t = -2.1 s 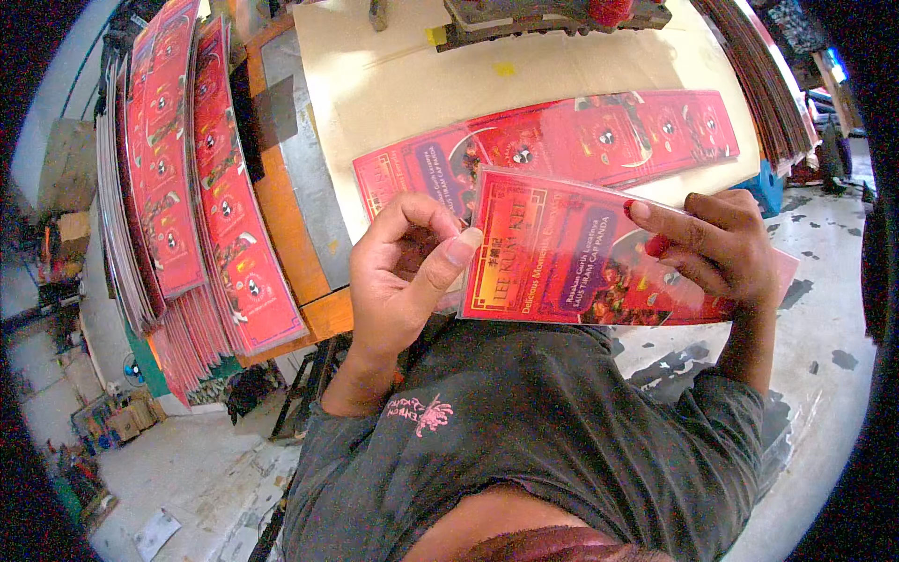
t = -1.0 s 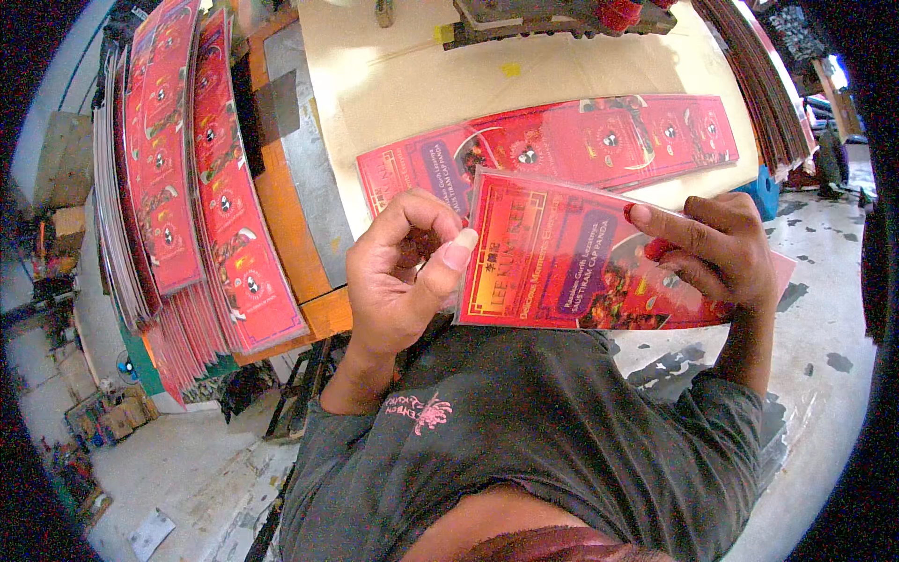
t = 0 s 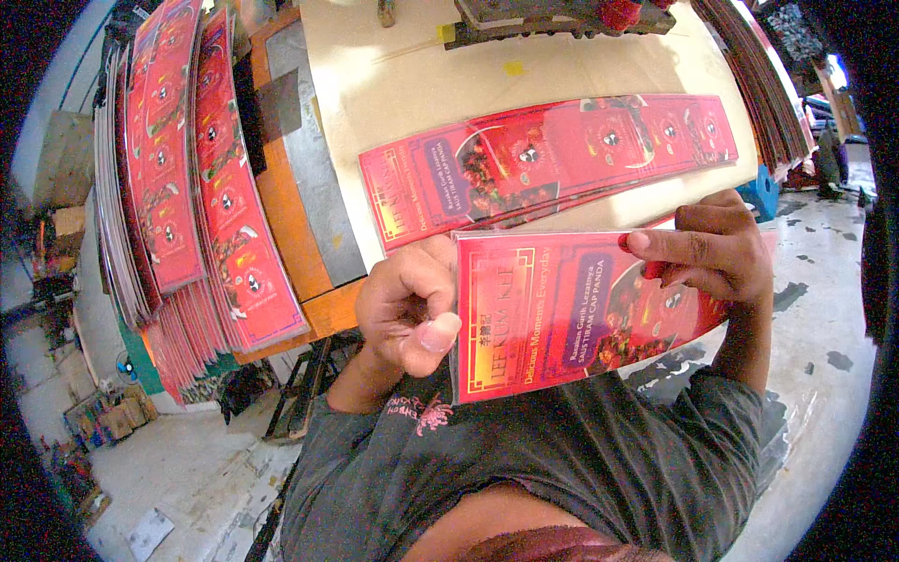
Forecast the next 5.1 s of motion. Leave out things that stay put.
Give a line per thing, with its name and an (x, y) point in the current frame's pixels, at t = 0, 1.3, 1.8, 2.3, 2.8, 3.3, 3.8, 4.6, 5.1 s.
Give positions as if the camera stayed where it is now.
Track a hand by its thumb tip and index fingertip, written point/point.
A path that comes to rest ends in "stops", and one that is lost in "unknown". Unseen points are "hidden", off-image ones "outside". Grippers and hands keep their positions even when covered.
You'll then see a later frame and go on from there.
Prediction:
long red laminated printed strip: (646, 302) (604, 192) (560, 165) (569, 156) (571, 156) (553, 155) stops
left hand: (452, 320)/(439, 312) (367, 211)/(350, 192) (382, 205)/(369, 177) (389, 205)/(379, 176) (384, 208)/(375, 176) (382, 209)/(371, 185) (415, 205)/(389, 167) (235, 220)/(216, 198) (211, 215)/(145, 214)
right hand: (661, 298)/(633, 229) (565, 161)/(524, 109) (509, 144)/(466, 112) (533, 227)/(498, 126) (535, 226)/(499, 132) (531, 192)/(510, 122) (538, 185)/(518, 115) (531, 181)/(520, 117) (532, 177)/(516, 117)

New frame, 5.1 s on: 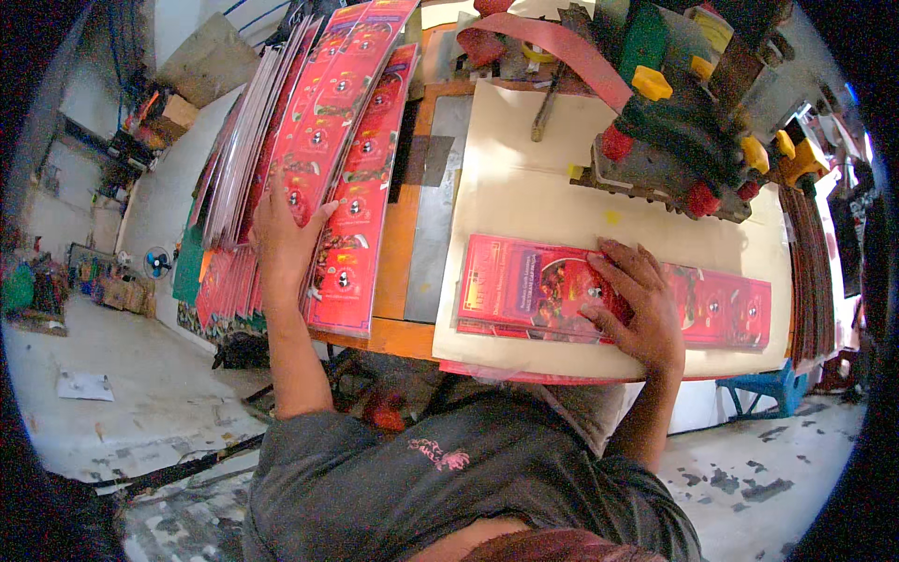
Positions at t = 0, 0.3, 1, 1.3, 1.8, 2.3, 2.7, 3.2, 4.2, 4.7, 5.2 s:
long red laminated printed strip: (330, 107) (328, 113) (346, 147) (350, 151) (362, 142) (438, 149) (431, 155) (431, 187) (519, 247) (580, 255) (615, 262)
left hand: (332, 206)/(279, 168) (325, 207)/(271, 167) (338, 255)/(275, 187) (314, 237)/(283, 214) (296, 237)/(304, 236) (409, 273)/(406, 265) (484, 294)/(458, 238) (479, 262)/(467, 227) (579, 386)/(580, 338) (596, 439)/(599, 415) (593, 395)/(609, 369)

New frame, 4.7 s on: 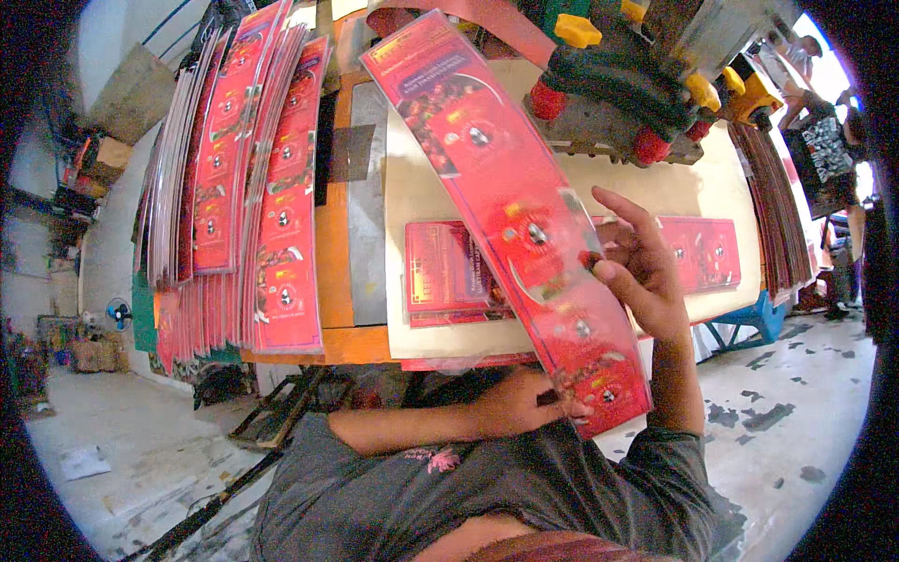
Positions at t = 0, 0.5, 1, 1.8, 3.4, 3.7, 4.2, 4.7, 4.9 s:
long red laminated printed strip: (527, 225) (565, 224) (592, 300) (599, 353) (643, 317) (642, 319) (641, 329) stops
left hand: (581, 408)/(580, 383) (568, 368)/(579, 337) (588, 397)/(597, 378) (584, 449)/(588, 433) (491, 342)/(494, 336) (491, 346)/(494, 339) (486, 335)/(489, 335) stops
right hand: (601, 261)/(606, 191) (635, 300)/(650, 235) (607, 337)/(641, 245) (563, 355)/(585, 266) (602, 249)/(637, 201) (598, 251)/(635, 199) (595, 253)/(633, 203) (593, 250)/(628, 205) (591, 250)/(626, 203)

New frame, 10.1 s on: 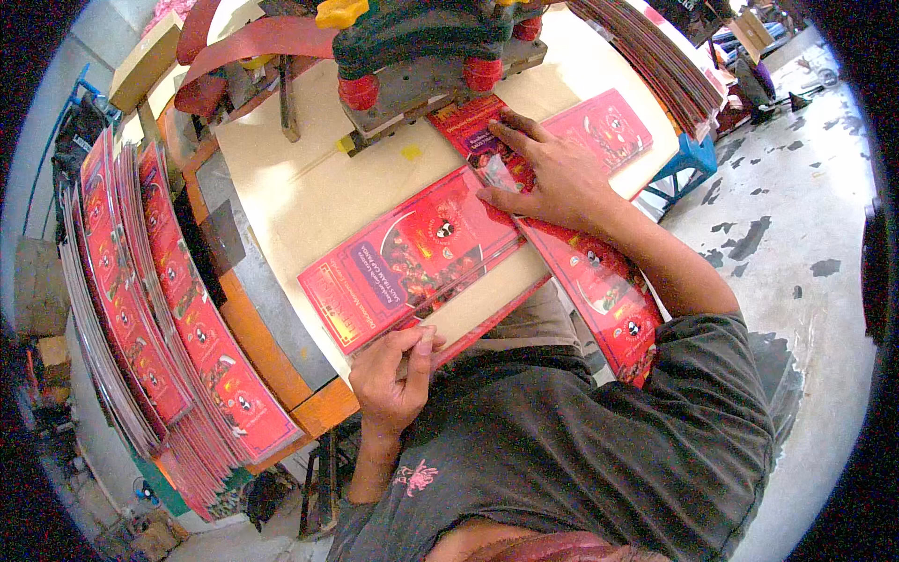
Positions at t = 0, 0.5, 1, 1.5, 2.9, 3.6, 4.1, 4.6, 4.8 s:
long red laminated printed strip: (572, 242) (571, 242) (572, 242) (571, 242) (593, 222) (556, 258) (543, 293) (529, 310) (531, 322)
left hand: (426, 336)/(426, 331) (427, 336)/(428, 333) (426, 338)/(427, 331) (430, 337)/(430, 332) (427, 330)/(424, 326) (393, 339)/(408, 332) (423, 307)/(401, 305) (387, 297)/(391, 300) (384, 298)/(389, 298)
right hand: (490, 198)/(504, 125) (491, 198)/(505, 125) (491, 197)/(503, 123) (490, 199)/(507, 126) (509, 191)/(508, 121) (548, 298)/(491, 222) (546, 336)/(488, 298) (547, 343)/(495, 318) (547, 351)/(496, 327)

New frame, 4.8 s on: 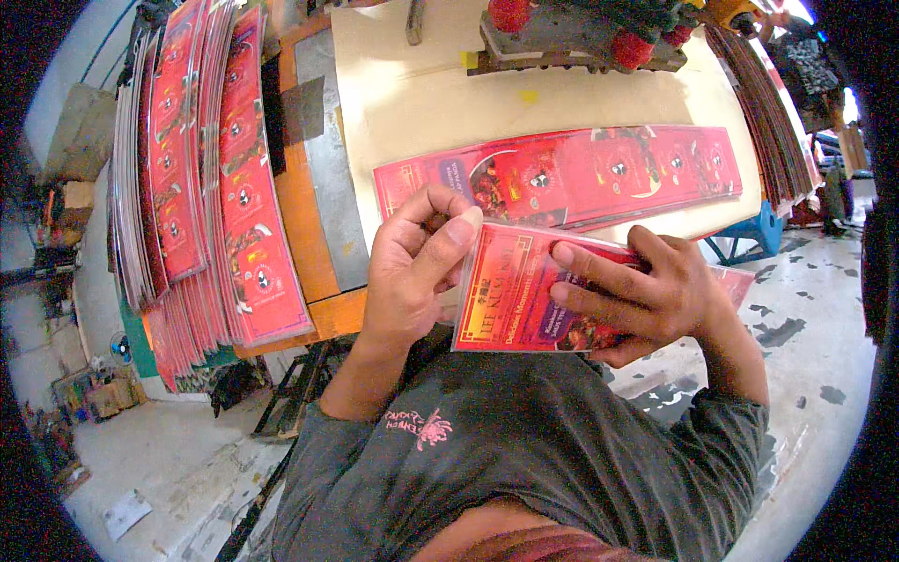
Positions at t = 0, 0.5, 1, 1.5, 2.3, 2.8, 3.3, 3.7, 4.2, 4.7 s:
long red laminated printed strip: (597, 299) (590, 307) (614, 248) (631, 222) (634, 281) (637, 195) (672, 219) (706, 257) (760, 231) (724, 195)
left hand: (467, 217)/(468, 221) (454, 225)/(472, 229) (301, 249)/(332, 257) (436, 422)/(446, 403) (475, 271)/(491, 240) (468, 262)/(466, 217) (506, 291)/(511, 250) (523, 298)/(536, 248) (541, 319)/(561, 288) (535, 304)/(554, 279)
right hand: (592, 337)/(561, 291) (584, 352)/(554, 303) (608, 311)/(594, 216) (619, 271)/(625, 165) (599, 339)/(569, 279) (778, 237)/(780, 226) (772, 221)/(760, 191) (794, 244)/(784, 216) (803, 236)/(791, 210) (750, 227)/(740, 200)

